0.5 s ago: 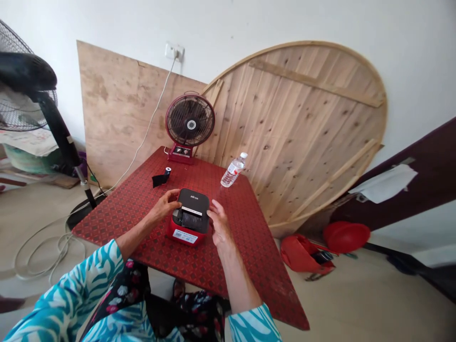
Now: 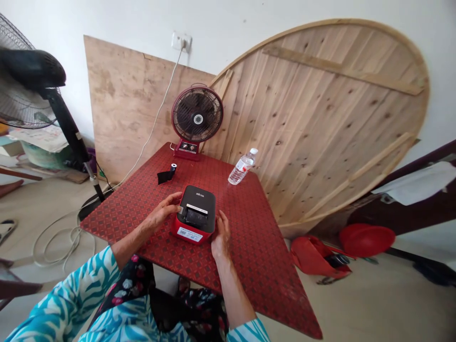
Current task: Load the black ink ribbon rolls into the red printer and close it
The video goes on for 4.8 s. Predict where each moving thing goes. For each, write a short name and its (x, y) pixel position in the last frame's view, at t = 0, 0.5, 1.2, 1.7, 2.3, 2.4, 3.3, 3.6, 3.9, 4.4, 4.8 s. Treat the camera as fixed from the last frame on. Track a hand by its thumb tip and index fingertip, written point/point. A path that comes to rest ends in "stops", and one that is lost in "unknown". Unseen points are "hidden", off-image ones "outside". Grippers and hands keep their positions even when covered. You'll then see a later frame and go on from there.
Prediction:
black ink ribbon roll: hidden (197, 210) (198, 206) (199, 206) (154, 166) (157, 182) (162, 196) (162, 196) (162, 196) hidden hidden
black ink ribbon roll: (172, 170) (172, 170) (172, 170) (172, 170) (172, 170) (172, 170) (172, 170) (174, 171) (168, 166) (185, 186) (197, 204)
left hand: (180, 209)/(183, 194) (179, 210)/(184, 195) (195, 209)/(201, 207) (195, 210)/(200, 207) (158, 171)/(157, 162) (160, 184)/(160, 177) (175, 167)/(174, 165) (177, 170)/(176, 169) (165, 169)/(174, 166) (184, 189)/(191, 185) (195, 204)/(201, 201)
right hand: (219, 217)/(219, 211) (216, 219)/(214, 212) (212, 219)/(209, 211) (212, 218)/(210, 211) (213, 219)/(211, 213) (213, 219)/(211, 213) (213, 221)/(212, 215) (213, 221)/(212, 214) (213, 220)/(212, 213) (211, 217)/(209, 210) (210, 216)/(207, 208)

